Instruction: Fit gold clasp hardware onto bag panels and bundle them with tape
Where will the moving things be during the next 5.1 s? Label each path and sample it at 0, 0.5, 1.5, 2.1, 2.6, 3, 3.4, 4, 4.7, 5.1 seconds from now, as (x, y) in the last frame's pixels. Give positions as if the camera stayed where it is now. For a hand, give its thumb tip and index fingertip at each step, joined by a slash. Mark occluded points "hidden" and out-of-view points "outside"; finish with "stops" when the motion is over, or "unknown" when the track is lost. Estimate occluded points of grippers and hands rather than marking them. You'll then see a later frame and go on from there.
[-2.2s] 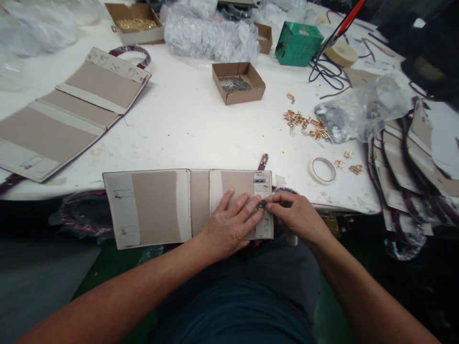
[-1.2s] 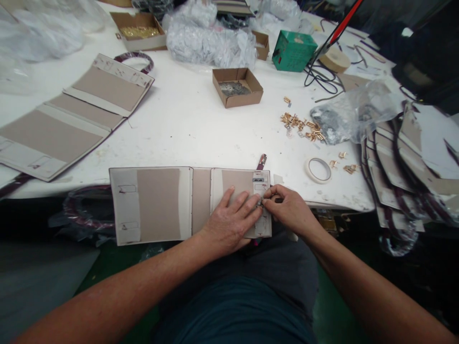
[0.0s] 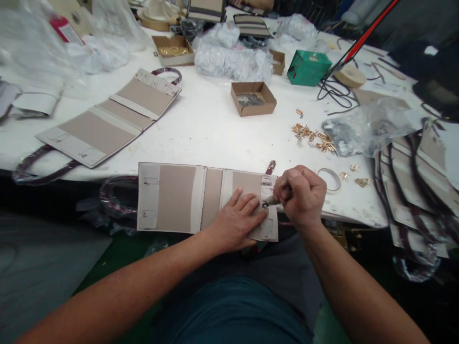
beige bag panel with maroon handles: (207, 200) (205, 199) outside (261, 234) (244, 208) (292, 232) (297, 226) (295, 228) (293, 239) (295, 234)
flat metal hand tool: (278, 196) (269, 198) hidden hidden hidden (282, 188) (267, 195) (263, 195) (276, 198) (274, 195)
square metal clasp plate: (265, 205) (265, 205) hidden hidden hidden (253, 203) (253, 203) (254, 204) (252, 211) hidden
left hand: (257, 240)/(267, 211) (257, 240)/(265, 213) outside/(342, 233) unknown
right hand: (291, 167)/(290, 188) (282, 172)/(281, 194) unknown

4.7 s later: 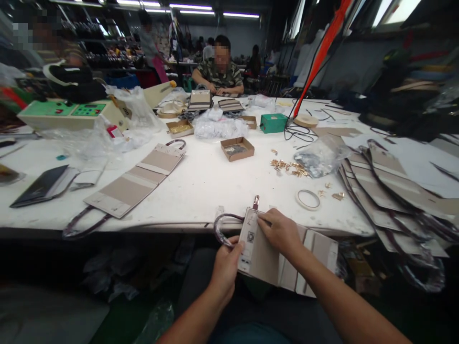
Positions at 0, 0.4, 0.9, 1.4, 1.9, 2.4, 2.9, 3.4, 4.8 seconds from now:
beige bag panel with maroon handles: (287, 256) (289, 252) (289, 246) (285, 248) (280, 238) (277, 240) (273, 248) (276, 253) (278, 246)
flat metal hand tool: (267, 222) (266, 219) hidden hidden hidden (276, 196) (266, 209) (265, 211) (249, 205)
small metal backing plate: hidden hidden hidden hidden (303, 178) (262, 198) (252, 212) stops
left hand: (243, 241)/(240, 239) (250, 229)/(255, 213) (248, 223)/(252, 210) (247, 224)/(252, 210) (246, 224)/(251, 210) (250, 228)/(250, 211) (250, 228)/(251, 212) (248, 213)/(247, 207) (253, 211)/(252, 216)
right hand: (260, 219)/(257, 218) (262, 217)/(258, 216) (266, 218)/(260, 218) (266, 208)/(265, 212) (304, 179)/(302, 181) (269, 198)/(267, 199) (256, 214)/(253, 215) (257, 214)/(259, 217) (256, 184)/(263, 199)

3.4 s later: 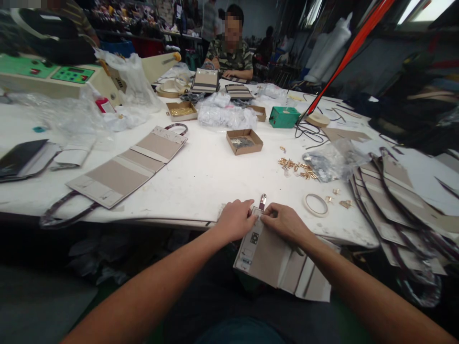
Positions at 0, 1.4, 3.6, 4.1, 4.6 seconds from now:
beige bag panel with maroon handles: (133, 164) (133, 164) (137, 170) (147, 179) (170, 188)
flat metal hand tool: (273, 215) (263, 210) hidden hidden hidden
left hand: (256, 215)/(254, 208) (260, 213)/(258, 218) (145, 145)/(125, 143) (158, 148)/(144, 147) (177, 152)/(175, 150)
right hand: (264, 217)/(267, 220) (273, 188)/(280, 205) unknown

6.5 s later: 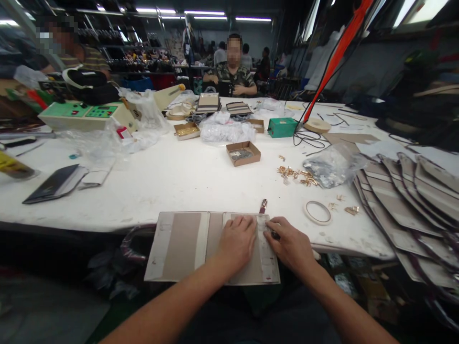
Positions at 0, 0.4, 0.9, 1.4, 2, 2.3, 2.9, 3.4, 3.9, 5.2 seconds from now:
flat metal hand tool: (275, 235) (272, 231) (270, 228) (291, 176) (298, 173) (303, 182) (273, 228) (270, 229) (271, 229) (282, 248)
square metal clasp plate: hidden hidden hidden hidden (288, 178) (291, 191) (264, 241) (265, 243) (264, 241) (264, 239)
left hand: (253, 233)/(257, 223) (253, 232)/(257, 218) (253, 231)/(257, 218) (253, 233)/(256, 218) (256, 235)/(258, 218) (256, 236)/(258, 219) (257, 236)/(259, 221) (257, 235)/(258, 221) (260, 239)/(259, 221) (263, 245)/(260, 220)
right hand: (268, 231)/(265, 223) (266, 227)/(263, 218) (265, 225)/(262, 218) (284, 180)/(286, 179) (289, 179)/(291, 179) (292, 189)/(293, 188) (267, 237)/(263, 238) (267, 238)/(261, 240) (267, 237)/(264, 239) (270, 247)/(268, 246)

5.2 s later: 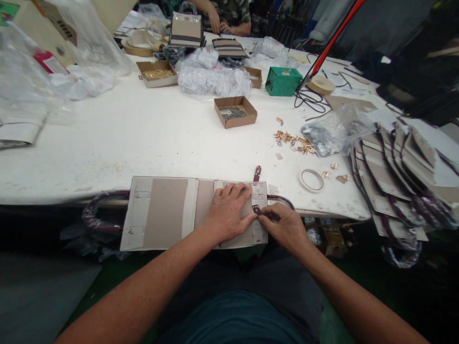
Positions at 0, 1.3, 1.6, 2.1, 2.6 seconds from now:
flat metal hand tool: (274, 217) (275, 211) (275, 210) (273, 209) (347, 181)
left hand: (255, 215)/(253, 190) (255, 215)/(254, 190) (255, 215)/(253, 190) (254, 214)/(253, 189) (248, 207)/(249, 185)
right hand: (261, 216)/(260, 216) (262, 208)/(259, 210) (264, 210)/(262, 210) (263, 210)/(257, 208) (337, 181)/(333, 179)

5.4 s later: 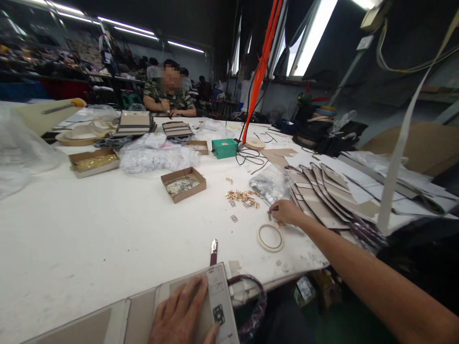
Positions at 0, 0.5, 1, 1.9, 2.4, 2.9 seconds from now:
beige bag panel with maroon handles: (133, 330) outside outside outside outside outside
flat metal hand tool: (275, 208) (270, 219) (261, 237) (219, 274) (222, 274) (238, 299)
small metal backing plate: (270, 215) (270, 216) (249, 245) (212, 284) (214, 283) (216, 287)
left hand: (204, 321)/(206, 283) (206, 323)/(208, 283) (215, 340)/(211, 290) outside/(208, 294) outside/(212, 294) outside/(216, 301)
right hand: (275, 214)/(270, 212) (275, 215)/(273, 216) (256, 249)/(248, 243) (218, 286)/(214, 291) (217, 286)/(219, 292) (213, 259)/(226, 275)

